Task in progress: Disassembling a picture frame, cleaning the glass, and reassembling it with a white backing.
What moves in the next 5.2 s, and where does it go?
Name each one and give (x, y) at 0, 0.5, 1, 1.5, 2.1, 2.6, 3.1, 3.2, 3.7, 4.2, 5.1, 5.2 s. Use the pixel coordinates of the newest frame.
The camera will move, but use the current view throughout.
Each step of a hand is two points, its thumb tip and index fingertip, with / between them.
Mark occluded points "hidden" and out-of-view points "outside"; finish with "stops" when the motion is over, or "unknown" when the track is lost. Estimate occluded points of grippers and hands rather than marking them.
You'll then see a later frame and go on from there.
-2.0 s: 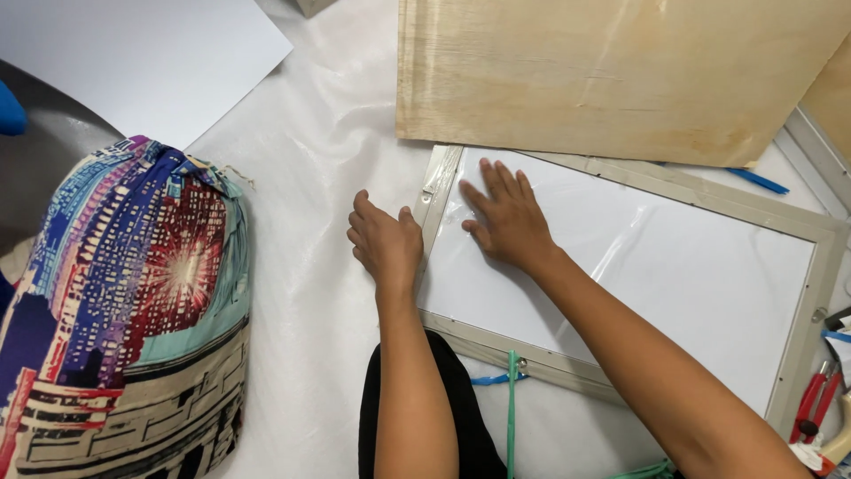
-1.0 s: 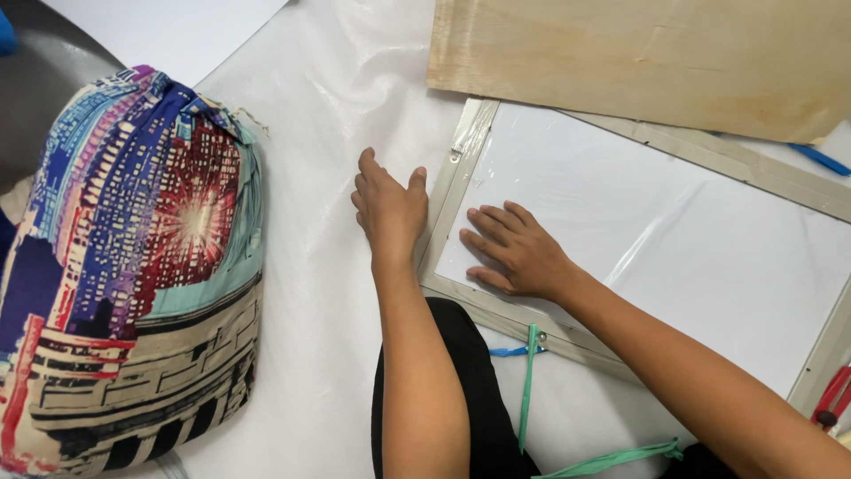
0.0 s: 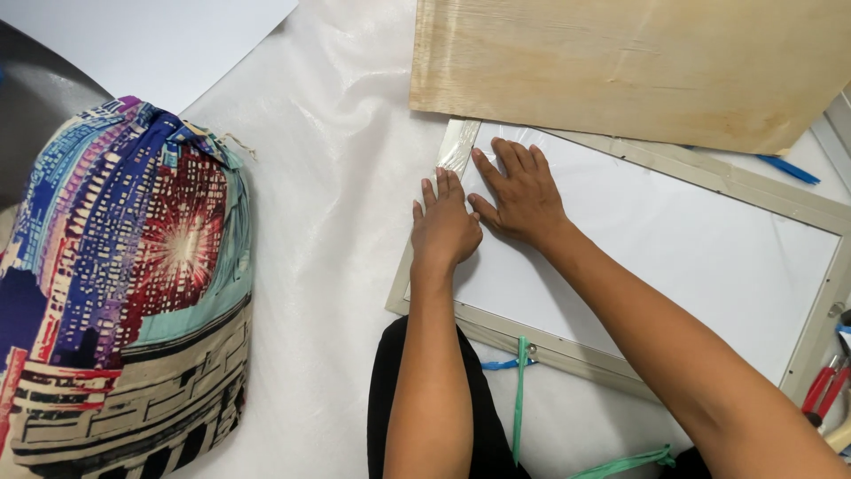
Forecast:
clear plastic film: (624, 251) (620, 257) (618, 254) (628, 260) (627, 253) (638, 254) (643, 258) (643, 257) (634, 257) (634, 253) (624, 261) (623, 264)
left hand: (472, 219)/(448, 178) (476, 214)/(448, 179) (472, 206)/(443, 174) (416, 175)/(391, 156) (417, 192)/(383, 175) (460, 200)/(459, 199) (441, 195)/(443, 201) (441, 196)/(443, 202) (444, 194)/(444, 201) (445, 193)/(444, 200) (515, 213)/(493, 175) (515, 227)/(487, 180)
right hand: (472, 194)/(476, 149) (474, 193)/(490, 147) (483, 200)/(495, 156) (476, 217)/(472, 185) (482, 215)/(478, 186) (479, 214)/(477, 185) (482, 216)/(478, 187) (483, 215)/(477, 186) (477, 217)/(472, 180) (470, 235)/(471, 204) (591, 274)/(632, 248) (603, 278)/(641, 250)

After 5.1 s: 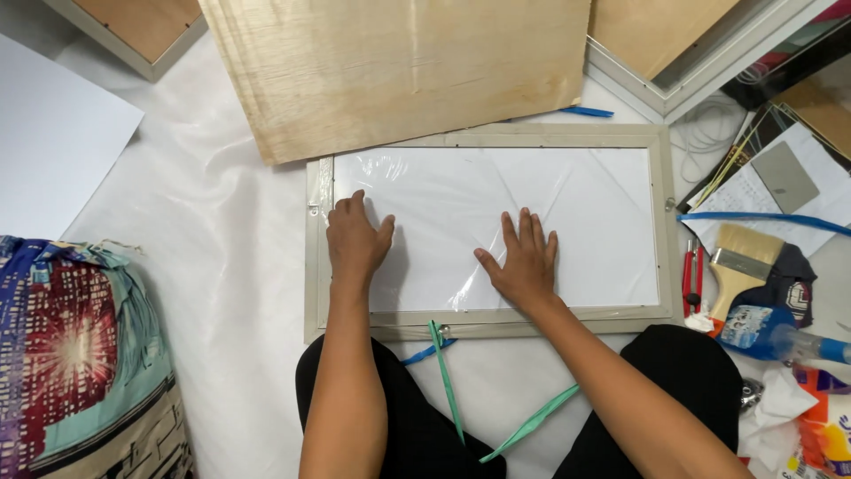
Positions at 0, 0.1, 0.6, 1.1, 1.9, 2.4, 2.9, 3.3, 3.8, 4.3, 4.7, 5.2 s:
clear plastic film: (495, 229) (495, 232) (491, 231) (487, 240) (480, 253) (321, 280) (118, 319) (62, 314) (73, 313) (93, 311) stops
left hand: (388, 220)/(361, 196) (398, 232)/(361, 201) (393, 245)/(342, 232) (367, 234)/(363, 234) (328, 252)/(324, 247) (82, 342)/(39, 296) outside outside unknown
right hand: (475, 250)/(505, 217) (484, 249)/(510, 215) (634, 251)/(659, 232) (640, 233)/(638, 229) (647, 271)/(644, 263) (495, 292)/(486, 280) (344, 315)/(343, 279) (323, 322)/(332, 274) (531, 307)/(545, 283) (595, 292)/(628, 282) (563, 290)/(626, 276) (554, 290)/(625, 277)

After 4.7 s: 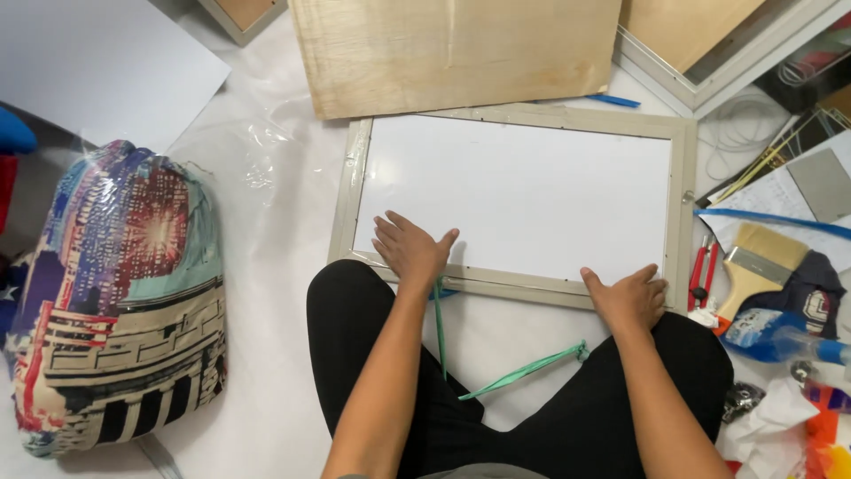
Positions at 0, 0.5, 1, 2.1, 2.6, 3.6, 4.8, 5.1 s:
white backing sheet: (515, 197) (515, 197) (521, 202) (522, 198) (528, 196) (527, 196) (537, 199) (530, 208)
left hand: (457, 235)/(389, 218) (453, 242)/(369, 223) (451, 243)/(372, 221) (397, 222)/(357, 236) (400, 228)/(395, 232) (402, 233)/(411, 242) (457, 240)/(445, 258) (394, 214)/(373, 208)
right hand: (584, 270)/(656, 268) (576, 270)/(655, 270) (579, 272)/(659, 263) (590, 269)/(656, 267) (579, 280)/(646, 250) (651, 287)/(643, 266) (619, 267)/(612, 280) (613, 276)/(612, 291)

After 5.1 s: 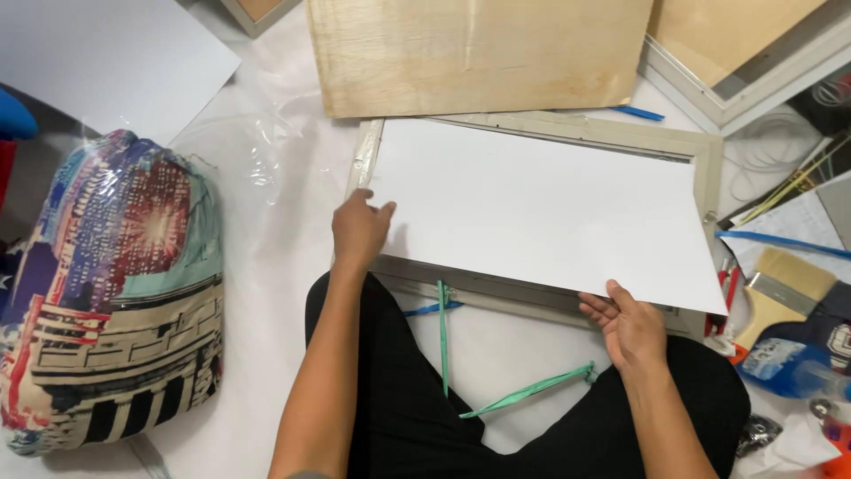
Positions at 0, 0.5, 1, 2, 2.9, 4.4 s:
white backing sheet: (535, 210) (532, 218) (538, 214) (565, 211) (549, 200) (526, 213)
red utility knife: (726, 290) (726, 290) (726, 290) (726, 290) (726, 290) (521, 219)
left hand: (395, 210)/(373, 203) (359, 191)/(350, 189) (361, 196)/(358, 209) (362, 202)/(364, 210) (370, 204)/(360, 203) (372, 206)/(370, 206)
right hand: (614, 282)/(613, 298) (612, 293)/(607, 305) (614, 288)/(610, 302) (626, 293)/(620, 306) (632, 282)/(631, 294) (545, 250)/(541, 216)

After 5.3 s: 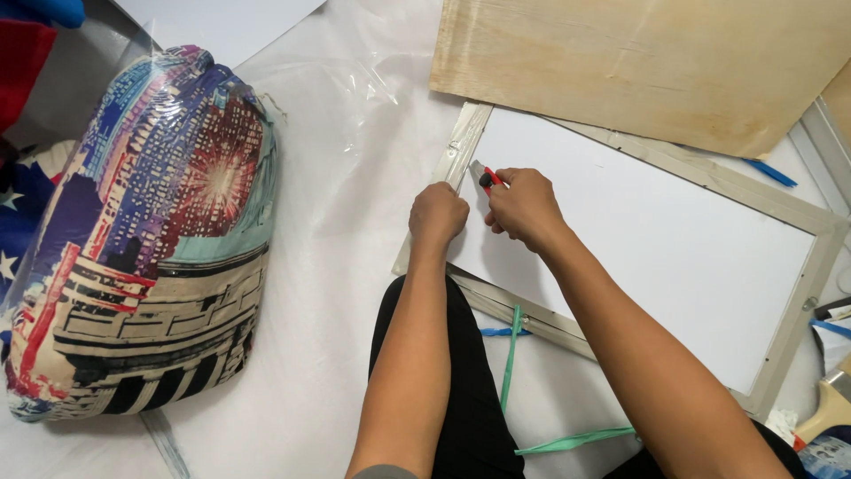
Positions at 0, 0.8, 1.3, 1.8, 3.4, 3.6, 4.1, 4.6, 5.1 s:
white backing sheet: (628, 243) (612, 239) (615, 241) (618, 244) (545, 367) (467, 388) (247, 371) (306, 304) (306, 304)
red utility knife: (491, 180) (472, 180) (471, 180) (487, 184) (589, 448) stops
left hand: (455, 206)/(453, 202) (451, 208)/(455, 203) (451, 209)/(455, 204) (455, 212)/(456, 208) (374, 389)/(391, 314) (239, 476)/(243, 415) unknown
right hand: (503, 194)/(505, 180) (490, 192)/(493, 180) (487, 194)/(491, 183) (505, 194)/(507, 183) (600, 362)/(574, 355) (609, 342)/(594, 316) (362, 268)/(358, 253) (544, 173)/(564, 138) (700, 10)/outside

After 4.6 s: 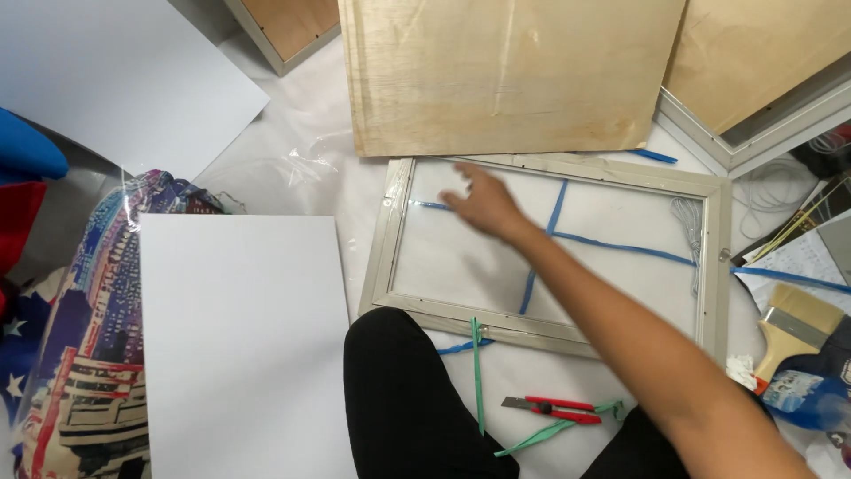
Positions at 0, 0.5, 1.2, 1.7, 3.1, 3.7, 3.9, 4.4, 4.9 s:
plywood backing board: (508, 69) (503, 83) (531, 88) (626, 155) (557, 274) (536, 275) (537, 274) (541, 268) (564, 233)
grey picture frame: (545, 250) (545, 250) (545, 250) (545, 250) (556, 273) (532, 278) (533, 275) (538, 270) (559, 235)
left hand: (364, 464)/(335, 434) (456, 262)/(441, 245) (465, 265)/(450, 252) (416, 255)/(384, 244) (403, 243)/(369, 258) (406, 249)/(365, 255) (408, 249)/(367, 255) (412, 249)/(375, 253) (410, 229)/(373, 230)
right hand: (446, 198)/(457, 167) (524, 54)/outside (567, 17)/(561, 23) (775, 67)/(769, 68) (559, 215)/(563, 185) (684, 285)/(720, 290) (683, 289)/(717, 288) (702, 291)/(740, 306) (791, 282)/(836, 294)

